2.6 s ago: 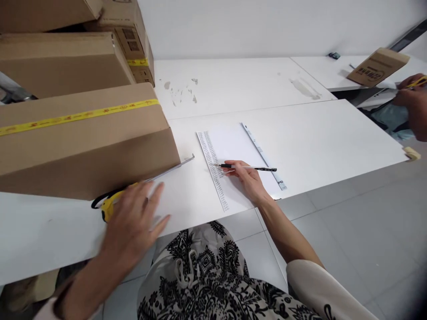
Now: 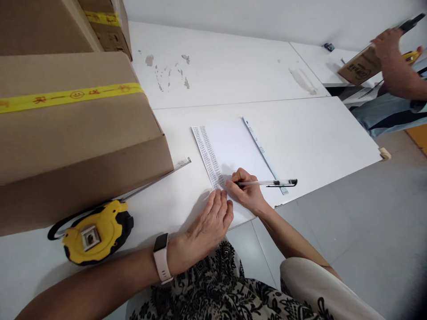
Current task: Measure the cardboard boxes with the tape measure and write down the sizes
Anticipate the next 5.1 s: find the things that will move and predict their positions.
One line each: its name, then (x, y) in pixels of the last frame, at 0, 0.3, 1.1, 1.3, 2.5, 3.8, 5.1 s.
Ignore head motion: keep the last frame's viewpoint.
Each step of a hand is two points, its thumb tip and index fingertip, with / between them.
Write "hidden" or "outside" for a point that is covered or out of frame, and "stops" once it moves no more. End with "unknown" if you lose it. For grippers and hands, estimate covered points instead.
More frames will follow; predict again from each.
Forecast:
black and clear pen: (262, 183) (261, 182) (262, 182) (263, 182) (264, 181) (267, 181) (231, 167)
left hand: (225, 224)/(229, 201) (224, 225)/(229, 201) (224, 225)/(229, 201) (224, 225)/(229, 201) (224, 224)/(230, 201) (224, 224)/(229, 201) (123, 230)/(82, 212)
right hand: (226, 181)/(237, 187) (225, 181)/(236, 187) (227, 182)/(238, 187) (228, 181)/(239, 186) (228, 180)/(239, 185) (231, 176)/(241, 183) (243, 163)/(236, 152)

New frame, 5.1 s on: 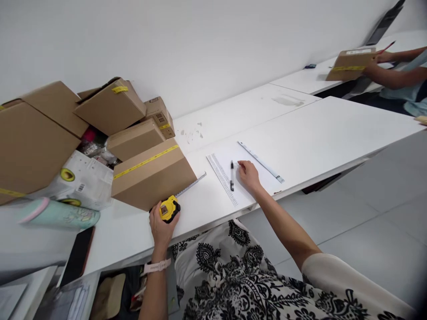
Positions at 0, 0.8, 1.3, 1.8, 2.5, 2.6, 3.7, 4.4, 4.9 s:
yellow and black tape measure: (169, 210) (120, 234) (110, 210) (125, 186) (132, 183) (131, 183) (100, 205) (90, 211) (167, 242)
cardboard box with yellow tape stripe: (153, 174) (153, 174) (168, 179) (162, 187) stops
left hand: (176, 211)/(161, 201) (116, 233)/(114, 217) (101, 204)/(113, 201) (122, 176)/(129, 177) (136, 169)/(144, 179) (135, 171)/(142, 179) (102, 194)/(108, 201) (89, 200)/(103, 201) (148, 251)/(182, 220)
right hand: (241, 168)/(236, 163) (198, 178)/(196, 167) (190, 165)/(192, 155) (209, 156)/(208, 152) (188, 184)/(183, 167) (188, 187)/(182, 170) (189, 185)/(183, 173) (193, 168)/(186, 152) (193, 140)/(187, 135)

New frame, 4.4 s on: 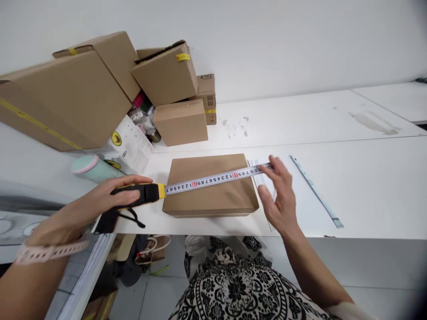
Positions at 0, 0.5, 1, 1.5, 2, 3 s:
yellow and black tape measure: (141, 194) (233, 278) (264, 303) (274, 302) (275, 304) (270, 278)
left hand: (147, 187)/(152, 184) (222, 294)/(241, 247) outside/(270, 266) outside/(275, 268) outside/(275, 258) (287, 309)/(252, 220)
right hand: (259, 186)/(260, 165) (259, 146)/(254, 138) (236, 151)/(230, 148) (235, 154)/(228, 153) stops

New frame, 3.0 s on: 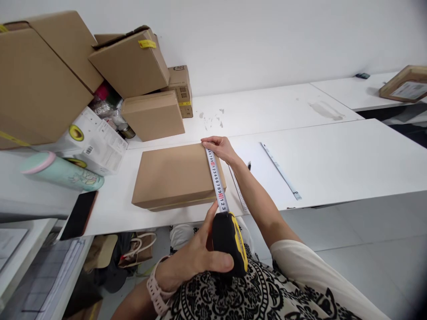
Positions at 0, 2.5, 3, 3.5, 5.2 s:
yellow and black tape measure: (230, 244) (113, 215) (159, 221) (205, 226) hidden
cardboard box with yellow tape stripe: (177, 176) (190, 180) (184, 164) (181, 167) (181, 167)
left hand: (234, 260)/(221, 200) (98, 228)/(99, 195) unknown
right hand: (202, 143)/(201, 143) (234, 175)/(233, 158) (223, 151)/(223, 140) (216, 128)/(209, 128) (226, 191)/(227, 174)

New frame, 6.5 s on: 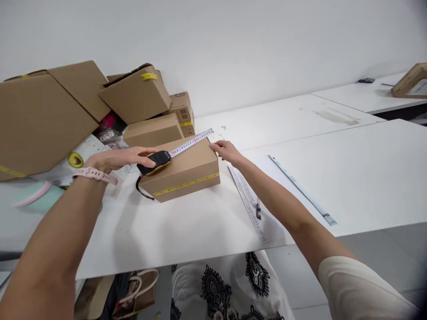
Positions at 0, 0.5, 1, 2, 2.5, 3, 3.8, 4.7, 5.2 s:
yellow and black tape measure: (155, 162) (153, 159) (163, 157) stops
black and clear pen: (258, 207) (258, 207) (259, 193) (288, 199) stops
left hand: (158, 162)/(164, 156) (154, 156)/(156, 150) (171, 169)/(161, 142) (261, 242)/(268, 222) stops
right hand: (211, 144)/(212, 150) (262, 177)/(254, 179) (266, 184)/(266, 190) (259, 202)/(269, 207) stops

